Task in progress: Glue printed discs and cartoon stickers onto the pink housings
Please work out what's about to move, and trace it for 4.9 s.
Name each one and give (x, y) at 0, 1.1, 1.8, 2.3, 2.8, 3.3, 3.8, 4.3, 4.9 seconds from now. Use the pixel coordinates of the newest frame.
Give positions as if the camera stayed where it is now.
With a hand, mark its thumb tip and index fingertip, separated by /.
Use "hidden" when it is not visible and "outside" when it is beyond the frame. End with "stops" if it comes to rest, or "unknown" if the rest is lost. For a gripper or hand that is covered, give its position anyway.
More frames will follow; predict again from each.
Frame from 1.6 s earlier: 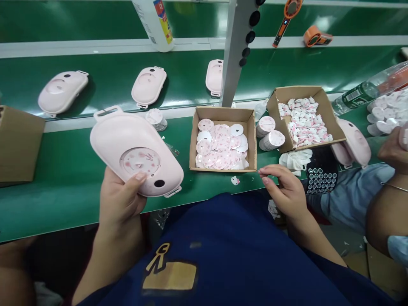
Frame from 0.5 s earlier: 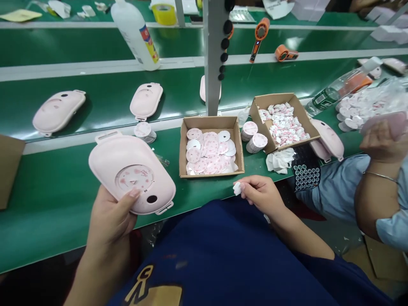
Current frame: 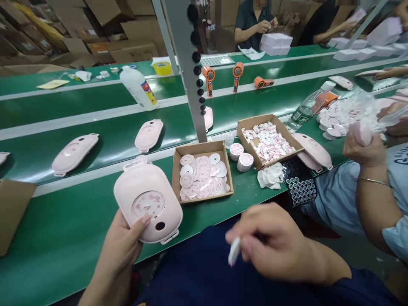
pink oval housing: (147, 202) (137, 206) (85, 220) (111, 214) (96, 217) (80, 234) (128, 219) (183, 198) (183, 207)
small clear glue bottle: (229, 139) (229, 139) (229, 139) (229, 139) (229, 139) (230, 138) (249, 114) (223, 214) (223, 221)
left hand: (153, 209)/(144, 195) (141, 215)/(132, 205) (79, 227)/(72, 217) (112, 222)/(106, 209) (91, 229)/(87, 218) (86, 239)/(83, 222) (128, 225)/(122, 212) (182, 227)/(172, 197) (180, 237)/(175, 200)

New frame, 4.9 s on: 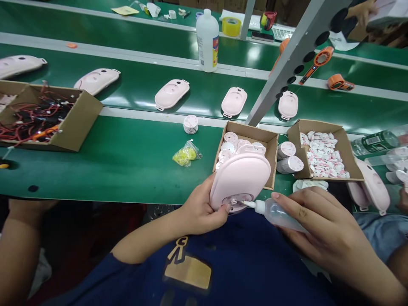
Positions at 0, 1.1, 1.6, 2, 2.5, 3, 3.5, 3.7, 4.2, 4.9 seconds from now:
pink oval housing: (239, 182) (239, 186) (208, 171) (208, 174) (210, 172) (221, 184) (219, 190) (220, 192) (223, 192) (238, 193)
small clear glue bottle: (280, 214) (281, 224) (332, 134) (285, 133) stops
small white cartoon sticker: hidden hidden hidden hidden hidden hidden hidden hidden (322, 159) (256, 202)
left hand: (227, 206)/(234, 172) (230, 210)/(232, 176) (209, 180)/(199, 164) (212, 181)/(199, 166) (213, 179)/(201, 164) (222, 189)/(213, 170) (223, 193)/(212, 174) (224, 195)/(212, 175) (227, 196)/(215, 176) (240, 201)/(235, 177)
right hand: (285, 217)/(270, 197) (283, 225)/(271, 206) (315, 141)/(321, 127) (280, 136)/(285, 129) (309, 159)/(312, 157) (318, 155)/(315, 153) (312, 163)/(312, 161) (312, 162)/(313, 159) (315, 161)/(316, 158) (267, 204)/(257, 206)

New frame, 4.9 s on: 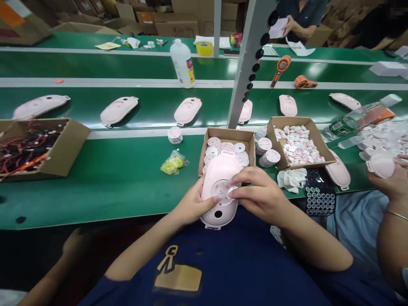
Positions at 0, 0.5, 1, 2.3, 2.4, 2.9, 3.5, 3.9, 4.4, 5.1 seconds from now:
pink oval housing: (221, 190) (216, 190) (217, 186) (200, 173) (187, 164) (176, 93) (183, 100) stops
pink oval housing: (188, 110) (188, 110) (188, 110) (188, 110) (188, 110) (188, 110) (213, 93) (197, 113) (192, 177) (197, 181)
small white cartoon sticker: (231, 192) (217, 189) (218, 193) (199, 189) (187, 181) hidden hidden hidden (189, 102) (189, 102)
left hand: (221, 195)/(218, 176) (217, 199)/(216, 177) (216, 202)/(213, 175) (201, 188)/(193, 172) (191, 175)/(183, 163) (177, 83)/(173, 83) (202, 91)/(198, 90) (175, 89)/(172, 91) (185, 176)/(184, 163) (190, 183)/(193, 165)
right hand: (241, 192)/(232, 196) (223, 213)/(217, 200) (225, 197)/(238, 160) (224, 216)/(238, 166) (229, 215)/(242, 167) (266, 210)/(268, 180) (263, 225)/(263, 195) (250, 205)/(247, 182) (213, 180)/(207, 171) (227, 162)/(224, 164)

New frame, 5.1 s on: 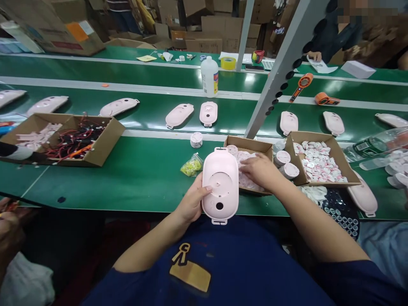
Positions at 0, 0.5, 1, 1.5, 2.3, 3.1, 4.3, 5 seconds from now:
pink oval housing: (220, 184) (236, 187) (233, 186) (227, 189) (224, 190) (220, 192) (240, 192) (239, 192)
small clear glue bottle: (279, 145) (279, 145) (279, 145) (279, 145) (279, 145) (314, 138) (278, 219) (280, 221)
round pink printed disc: (245, 163) (235, 189) (233, 190) (227, 189) (224, 187) (220, 189) (238, 207) (238, 206)
left hand: (213, 186)/(214, 169) (230, 189)/(232, 171) (231, 189)/(225, 170) (229, 188)/(219, 167) (224, 187)/(219, 169) (216, 195)/(216, 169) (230, 206)/(232, 177) (230, 205)/(229, 174)
right hand: (244, 170)/(241, 172) (247, 212)/(232, 197) (263, 195)/(253, 191) (307, 163)/(310, 160) (310, 163)/(313, 164) (302, 142)/(299, 135) (280, 225)/(270, 206) (283, 229)/(273, 207)

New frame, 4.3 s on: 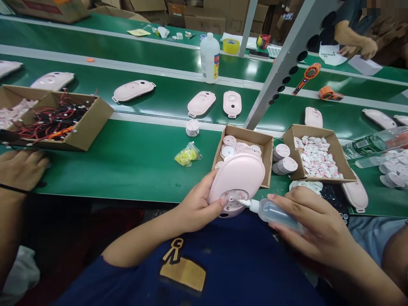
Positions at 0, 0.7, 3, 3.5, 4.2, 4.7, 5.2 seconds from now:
pink oval housing: (236, 184) (233, 185) hidden hidden (224, 174) (237, 176) (233, 180)
small clear glue bottle: (275, 213) (276, 215) (275, 137) stops
round pink printed disc: (233, 200) (231, 200) hidden hidden (224, 173) (239, 180) (233, 189)
small white cartoon sticker: hidden hidden hidden hidden (254, 178) (240, 179) (233, 188)
right hand: (276, 220)/(268, 200) (279, 223)/(271, 201) (311, 160)/(315, 155) (307, 152)/(311, 148) (307, 193)/(295, 177) (265, 190)/(261, 187) (260, 192)/(281, 161)

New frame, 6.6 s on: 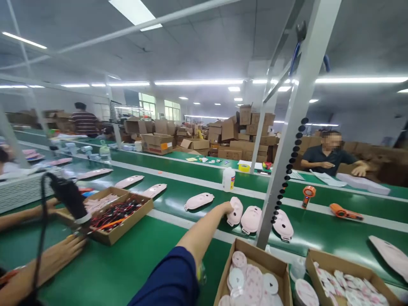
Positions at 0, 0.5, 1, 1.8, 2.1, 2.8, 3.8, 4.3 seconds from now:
pink oval housing: (235, 211) (247, 216) stops
pink oval housing: (199, 201) (205, 198) (213, 193) (239, 297) (217, 264) outside outside outside
round pink printed disc: (235, 209) (248, 215) (248, 215) (248, 215) (248, 215) (248, 215) (248, 215) hidden
small white cartoon sticker: (235, 209) (248, 214) (248, 214) (248, 214) (248, 214) (248, 214) (248, 214) hidden

